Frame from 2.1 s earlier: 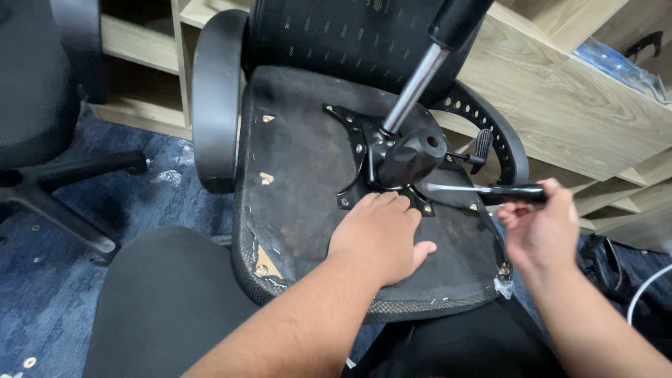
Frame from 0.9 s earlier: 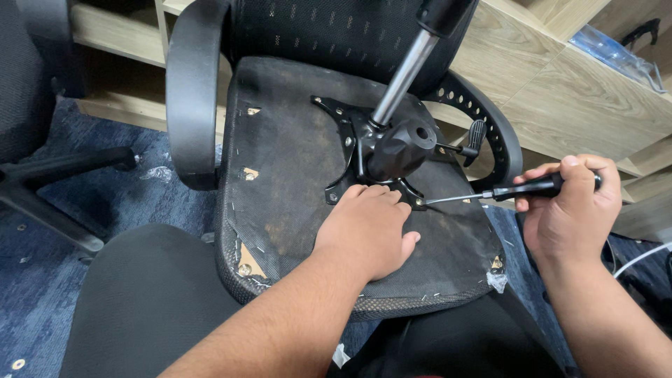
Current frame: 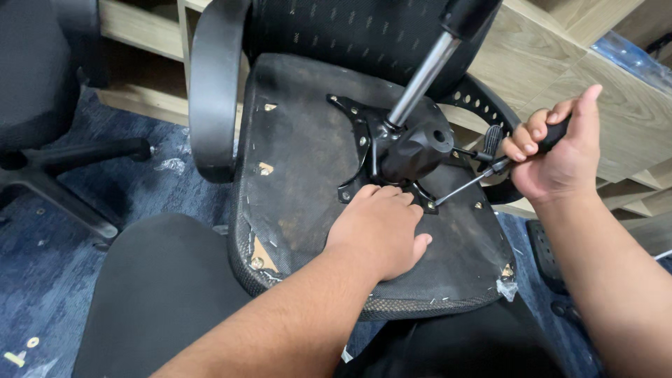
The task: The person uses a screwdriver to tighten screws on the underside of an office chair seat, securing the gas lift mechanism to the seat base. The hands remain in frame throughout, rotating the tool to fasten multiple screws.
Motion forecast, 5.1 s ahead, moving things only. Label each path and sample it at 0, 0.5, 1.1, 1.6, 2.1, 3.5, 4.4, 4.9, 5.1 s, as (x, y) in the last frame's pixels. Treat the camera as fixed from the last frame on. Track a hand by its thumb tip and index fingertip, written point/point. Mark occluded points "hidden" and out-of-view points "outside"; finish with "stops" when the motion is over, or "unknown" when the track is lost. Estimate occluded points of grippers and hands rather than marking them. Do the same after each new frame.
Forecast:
black-handled screwdriver: (501, 165) (492, 157) (486, 160) (486, 163) (486, 160) (489, 155) (532, 161) (497, 192) (485, 196)
right hand: (606, 95)/(558, 129) (558, 83)/(537, 115) (550, 83)/(532, 108) (551, 91)/(536, 109) (556, 78)/(529, 104) (545, 75)/(535, 96) (581, 132)/(599, 141) (526, 189)/(546, 186) (513, 195)/(530, 191)

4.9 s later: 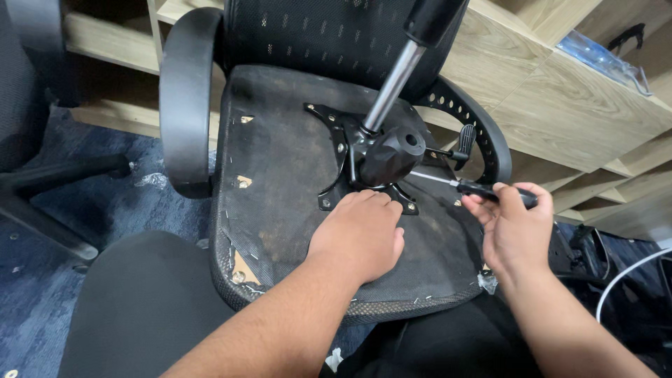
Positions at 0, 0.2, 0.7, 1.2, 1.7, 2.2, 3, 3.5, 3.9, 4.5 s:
black-handled screwdriver: (474, 189) (462, 194) (460, 194) (457, 198) (457, 201) stops
left hand: (400, 233)/(391, 218) (400, 234)/(392, 213) (430, 218)/(429, 168) (431, 219)/(416, 171) (430, 219)/(413, 184) (428, 220)/(413, 184) (428, 219)/(414, 197) stops
right hand: (500, 185)/(519, 181) (488, 191)/(504, 186) (483, 198)/(500, 188) (484, 201)/(497, 192) (490, 207)/(498, 198) (499, 204)/(496, 197) (509, 202)/(499, 202) (500, 191)/(490, 195) (503, 197)/(497, 197) (501, 193)/(497, 192)

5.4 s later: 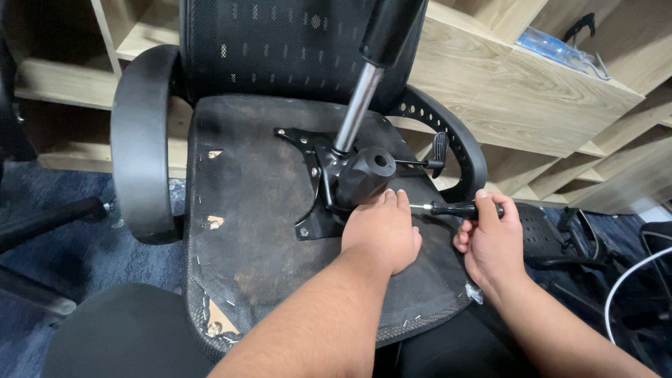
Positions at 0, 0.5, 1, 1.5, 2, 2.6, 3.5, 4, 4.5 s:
left hand: (414, 229)/(395, 192) (414, 226)/(397, 189) (414, 229)/(397, 205) stops

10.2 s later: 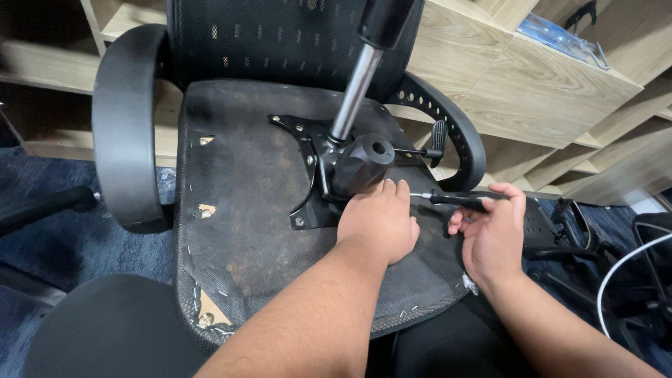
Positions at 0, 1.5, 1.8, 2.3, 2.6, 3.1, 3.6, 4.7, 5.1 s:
right hand: (491, 200)/(492, 189) (485, 186)/(482, 185) (484, 194)/(486, 186) (487, 190)/(481, 188) (485, 198)/(489, 187) (489, 200)/(488, 190) (486, 189)/(481, 189) (480, 194)/(487, 187) (486, 199)/(490, 190)

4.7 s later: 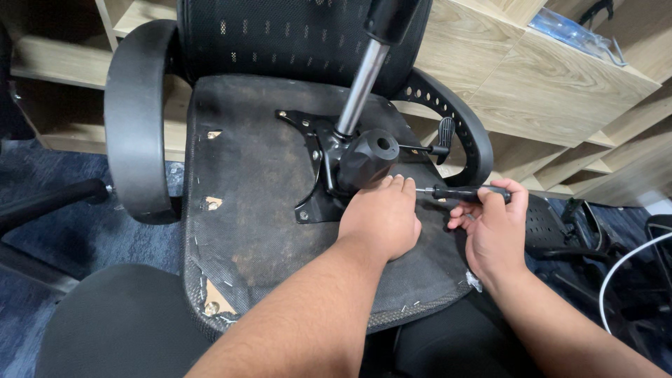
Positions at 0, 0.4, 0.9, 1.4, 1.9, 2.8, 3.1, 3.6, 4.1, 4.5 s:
black-handled screwdriver: (446, 192) (446, 193) (445, 194) (445, 193) (450, 188) (440, 186) (436, 188) (435, 183) (466, 160) (489, 129)
left hand: (409, 217)/(403, 187) (408, 216)/(404, 182) (411, 217)/(403, 180) (411, 220)/(407, 197) (412, 227)/(408, 215) (374, 311)/(353, 268) (361, 325)/(373, 267) (361, 300)/(384, 253) (373, 307)/(361, 279) (357, 168)/(372, 110)
right hand: (485, 191)/(493, 184) (491, 195)/(495, 186) (489, 190)/(486, 184) (487, 180)/(484, 181) (493, 189)/(495, 178) (487, 176)/(480, 181) (480, 176)/(473, 182) (481, 174)/(472, 180) (524, 156)/(517, 153) (547, 130)/(560, 116)

